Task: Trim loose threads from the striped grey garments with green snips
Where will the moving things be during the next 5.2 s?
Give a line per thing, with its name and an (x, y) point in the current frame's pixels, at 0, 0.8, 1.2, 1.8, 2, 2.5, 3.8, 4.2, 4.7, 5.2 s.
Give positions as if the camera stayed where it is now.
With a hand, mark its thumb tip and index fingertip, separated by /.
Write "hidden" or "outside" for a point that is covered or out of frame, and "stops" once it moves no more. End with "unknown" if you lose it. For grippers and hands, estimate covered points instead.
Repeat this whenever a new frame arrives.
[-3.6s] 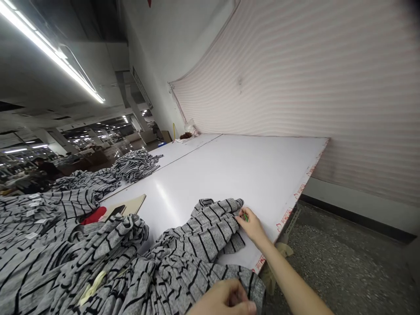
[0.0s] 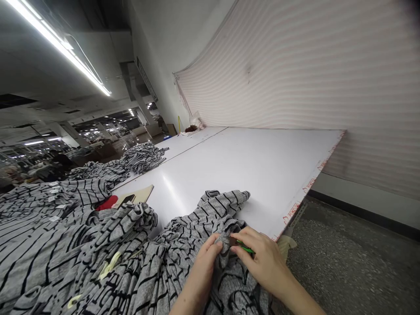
green thread snips: (243, 247) (249, 231) (246, 250) (245, 237) (260, 205) (255, 228) (252, 241) (243, 240) (246, 244) (246, 244)
grey black-striped garment: (220, 262) (224, 256) (222, 257) (223, 255) (212, 256) (222, 240) (226, 256) (223, 257) (227, 260) (229, 265)
left hand: (220, 241)/(221, 234) (220, 247)/(224, 237) (216, 238)/(214, 231) (216, 245)/(218, 238) (244, 283)/(246, 288) (242, 249)/(233, 231) (223, 240)/(225, 230) (225, 244)/(225, 232) (230, 241)/(234, 236) (234, 247)/(239, 243)
right hand: (236, 245)/(229, 239) (235, 227)/(237, 231) (240, 247)/(237, 247) (237, 235)/(233, 232) (249, 205)/(251, 203) (245, 224)/(242, 220) (242, 237)/(235, 230) (237, 239)/(230, 231) (241, 242)/(233, 234) (243, 243)/(235, 238)

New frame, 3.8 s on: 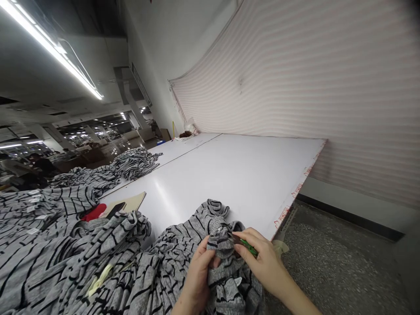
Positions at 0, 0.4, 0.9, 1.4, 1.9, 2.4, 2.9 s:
green thread snips: (246, 246) (237, 245) (240, 249) (240, 250) (243, 244) (246, 244) (241, 251)
grey black-striped garment: (222, 262) (219, 264) (222, 266) (224, 271) (227, 267) (225, 266) (221, 272)
left hand: (218, 247)/(220, 237) (220, 250)/(220, 239) (225, 247)/(228, 242) (229, 253)/(234, 249) (225, 250)/(220, 237) (215, 245)/(217, 238) (218, 250)/(224, 235)
right hand: (237, 243)/(230, 236) (232, 245)/(225, 237) (235, 248)/(228, 240) (237, 249)/(229, 244) (240, 243)/(234, 236) (235, 242)/(234, 241) (233, 248)/(227, 243)

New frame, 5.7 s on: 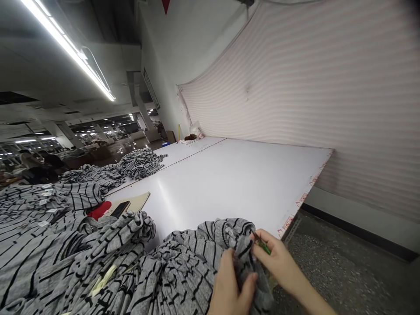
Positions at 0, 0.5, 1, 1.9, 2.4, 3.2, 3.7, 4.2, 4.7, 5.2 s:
green thread snips: (262, 244) (270, 259) (261, 272) (254, 260) (259, 255) (250, 253) (260, 262) (256, 262) (257, 258) (252, 258)
grey black-striped garment: (220, 255) (240, 271) (237, 277) (234, 272) (236, 267) (234, 271) (233, 275) (234, 279) stops
left hand: (247, 274)/(238, 251) (236, 260)/(238, 258) (231, 258)/(234, 257) (231, 257)/(235, 253) (232, 260)/(231, 245) (232, 258)/(230, 248) (229, 257)/(228, 247) (232, 258)/(230, 248) (230, 257)/(229, 248) (233, 258)/(236, 252)
right hand: (249, 242)/(250, 245) (270, 257)/(260, 251) (255, 271)/(246, 263) (245, 257)/(237, 251) (255, 254)/(247, 249) (238, 245)/(241, 255) (254, 264)/(246, 254) (248, 260)/(241, 254) (248, 256)/(242, 252) (240, 255)/(237, 251)

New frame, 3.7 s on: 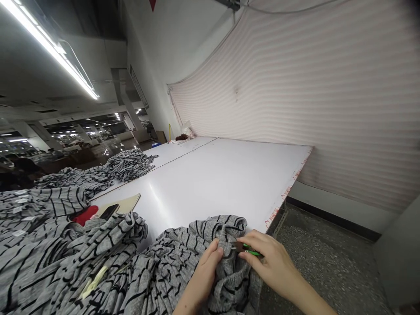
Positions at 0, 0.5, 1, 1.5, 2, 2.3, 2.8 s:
green thread snips: (248, 249) (244, 250) (245, 246) (241, 246) (244, 233) (281, 239) (288, 228)
grey black-striped garment: (224, 264) (225, 267) (224, 268) (222, 267) (214, 274) (223, 276) (226, 271)
left hand: (220, 248)/(220, 240) (223, 248)/(222, 241) (221, 248)/(221, 241) (223, 249)/(227, 244) outside/(267, 307) outside/(266, 307) (245, 298)/(237, 277)
right hand: (242, 252)/(235, 244) (237, 248)/(231, 244) (237, 244)/(231, 242) (230, 244)/(227, 242) (237, 227)/(238, 234) (270, 237)/(271, 242) (278, 219)/(277, 225)

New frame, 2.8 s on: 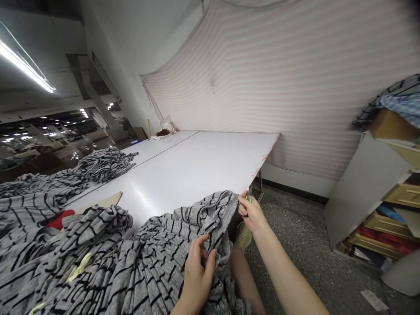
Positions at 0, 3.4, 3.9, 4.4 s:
green thread snips: (249, 198) hidden (80, 246) (79, 248)

